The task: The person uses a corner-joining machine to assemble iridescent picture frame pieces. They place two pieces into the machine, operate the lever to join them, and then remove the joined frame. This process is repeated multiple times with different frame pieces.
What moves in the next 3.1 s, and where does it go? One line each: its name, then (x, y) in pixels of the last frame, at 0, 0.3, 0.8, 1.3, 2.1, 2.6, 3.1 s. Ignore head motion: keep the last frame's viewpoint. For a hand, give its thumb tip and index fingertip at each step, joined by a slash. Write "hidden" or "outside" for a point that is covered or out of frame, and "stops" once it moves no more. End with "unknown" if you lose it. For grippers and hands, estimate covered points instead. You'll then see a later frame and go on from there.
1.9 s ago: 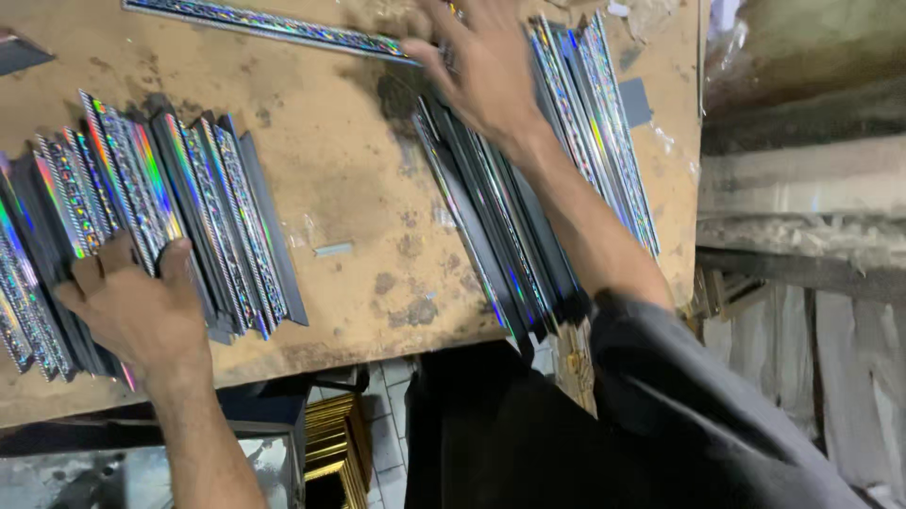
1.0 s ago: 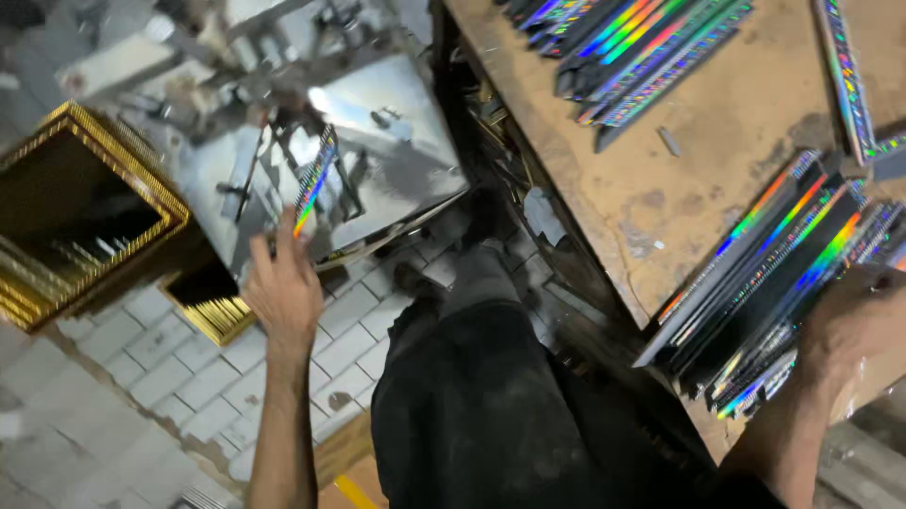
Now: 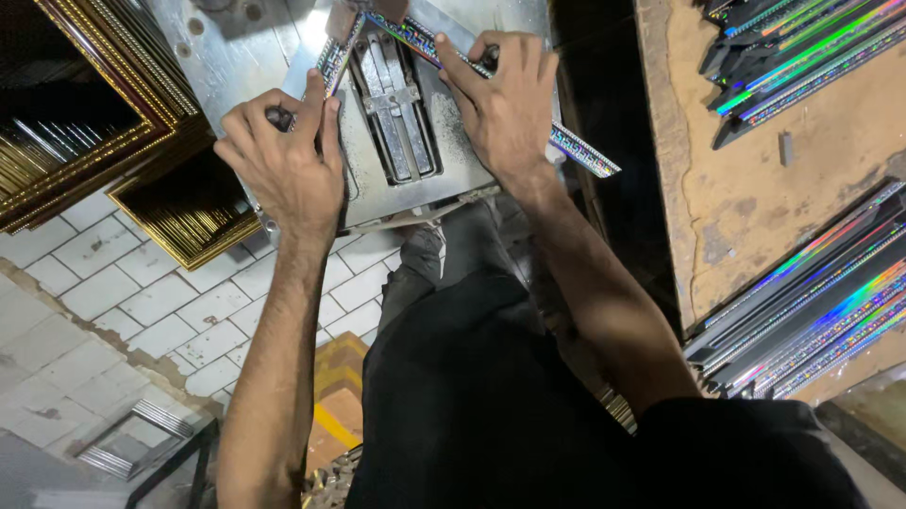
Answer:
short iridescent frame strip: (314, 96) (318, 91) (311, 98) (309, 81) (404, 282) hidden hidden
long iridescent frame strip: (488, 89) (491, 92) (497, 106) (486, 80) (525, 238) (882, 175) (903, 171)
left hand: (329, 109)/(312, 84) (330, 101)/(314, 73) (328, 108)/(315, 84) (324, 100)/(298, 75) (395, 225)/(390, 219) (782, 55)/outside (468, 160)/(468, 130)
right hand: (444, 75)/(438, 40) (439, 74)/(440, 40) (438, 82)/(434, 48) (431, 72)/(445, 18) (594, 259)/(613, 235) (834, 211)/(867, 202) (729, 133)/(732, 116)

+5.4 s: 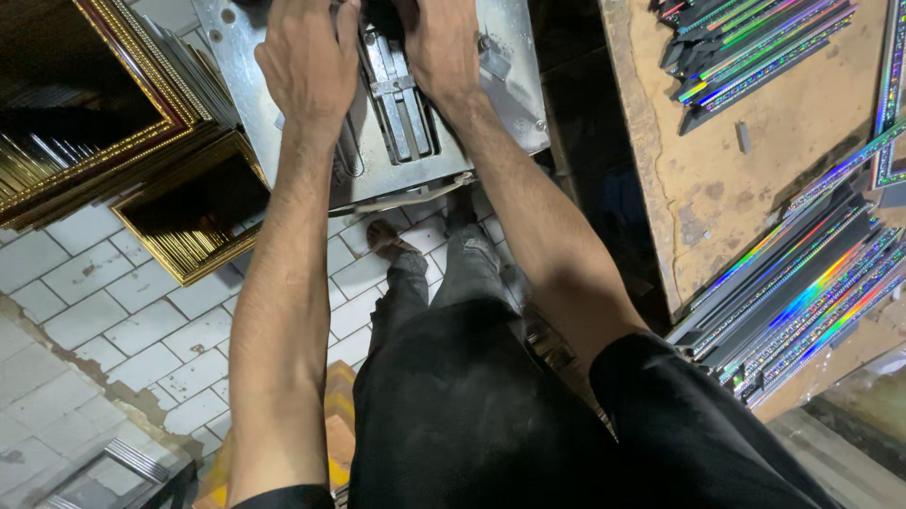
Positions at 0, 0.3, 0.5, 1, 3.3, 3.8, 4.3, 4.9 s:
brown L-shaped pressure pad: hidden hidden hidden hidden hidden (388, 30) (387, 18) (386, 3)

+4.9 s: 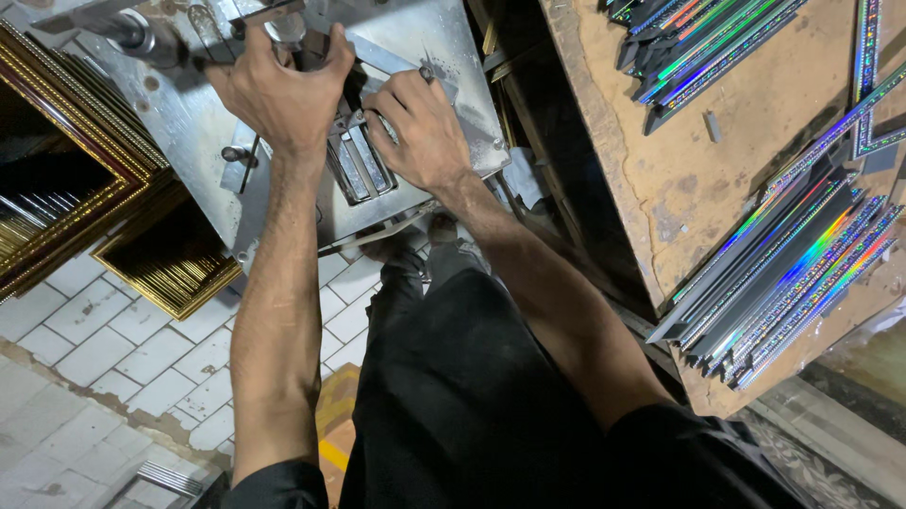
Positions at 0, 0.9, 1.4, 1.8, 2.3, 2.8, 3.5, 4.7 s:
short iridescent frame strip: hidden hidden outside outside (289, 132) (275, 137) (279, 134) (276, 100)
long iridescent frame strip: hidden hidden (787, 295) (841, 251) (459, 167) (444, 116) (443, 119) (439, 70)
brown L-shaped pressure pad: (309, 45) hidden hidden hidden (287, 61) stops
left hand: (344, 8)/outside (490, 55)/(477, 19) outside (528, 79)/(519, 67) (283, 176)/(265, 164) (288, 154)/(273, 135) (292, 140)/(277, 117) (271, 162)/(245, 109)
right hand: (370, 120)/(370, 105) (795, 286)/(836, 297) (780, 289)/(789, 295) (808, 254)/(842, 243) (433, 166)/(420, 132) (401, 105)/(384, 77) (390, 103)/(386, 79) (511, 117)/(537, 121)

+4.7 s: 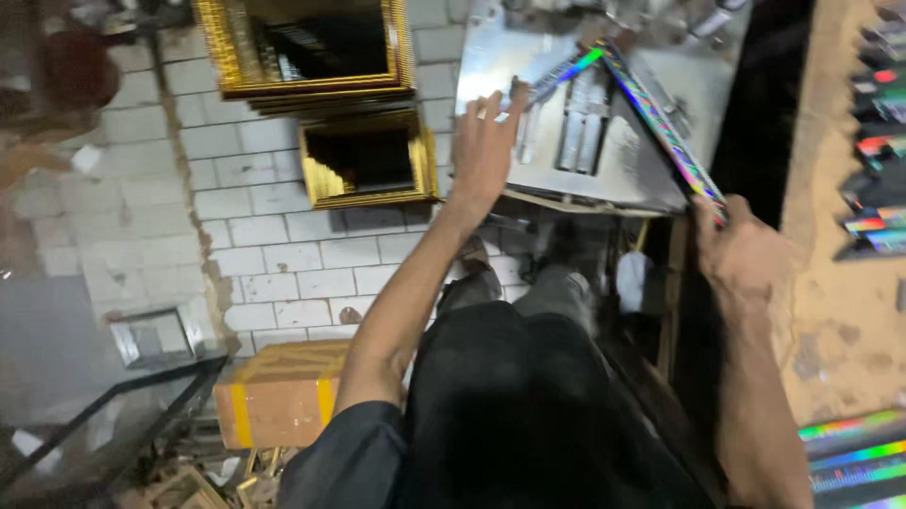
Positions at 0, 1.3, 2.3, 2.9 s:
short iridescent frame strip: (545, 85) (500, 145) (624, 233) (607, 250)
long iridescent frame strip: (665, 134) (651, 178) (747, 259) (771, 271)
left hand: (504, 125)/(522, 79) (492, 180)/(476, 175) (632, 318)/(634, 296) (619, 290)/(623, 300)
right hand: (705, 199)/(724, 216) (696, 268)/(682, 277) (717, 281)/(712, 254) (704, 287)/(708, 264)

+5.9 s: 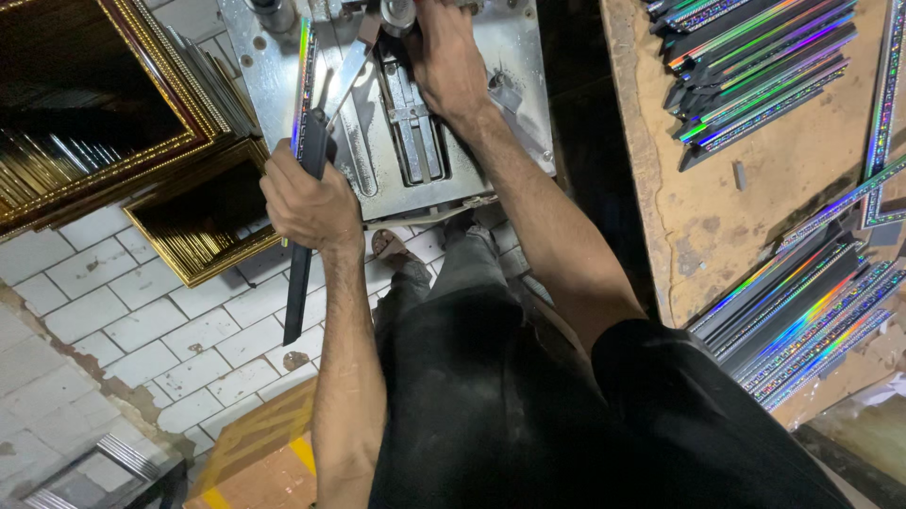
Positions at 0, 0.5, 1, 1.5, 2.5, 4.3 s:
short iridescent frame strip: (304, 92) (302, 105) (298, 83) (299, 82) (306, 108) (303, 120)
left hand: (309, 143)/(287, 144) (315, 147)/(282, 132) (318, 155)/(289, 148) (321, 150)/(285, 140) (320, 134)/(275, 124) (313, 141)/(278, 135)

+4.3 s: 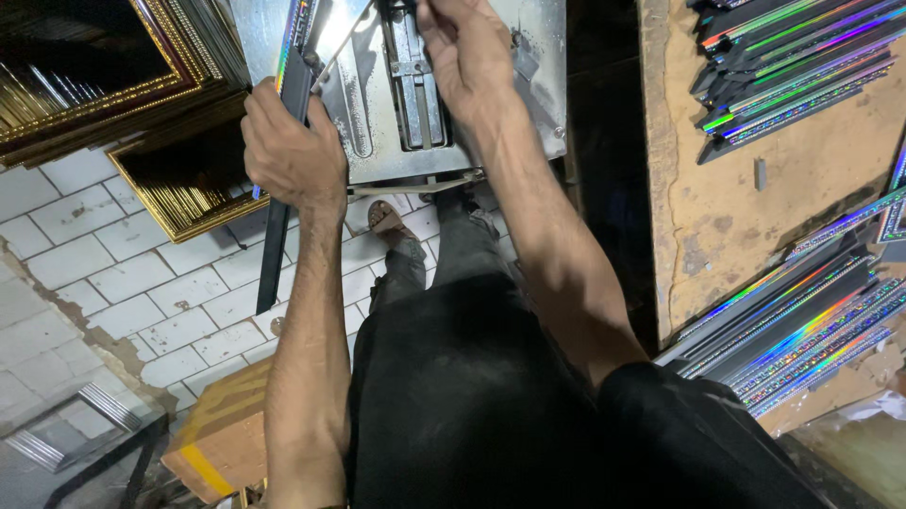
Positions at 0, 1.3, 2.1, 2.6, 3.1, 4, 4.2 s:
short iridescent frame strip: (290, 57) (388, 114) (369, 44) (388, 78) (388, 78) (359, 62) (363, 58)
long iridescent frame strip: (283, 177) (540, 179) (502, 83) (507, 79) (513, 87) (527, 105) (527, 108)
left hand: (308, 92)/(269, 81) (362, 137)/(332, 123) (355, 75)/(342, 48) (397, 30)/outside unknown

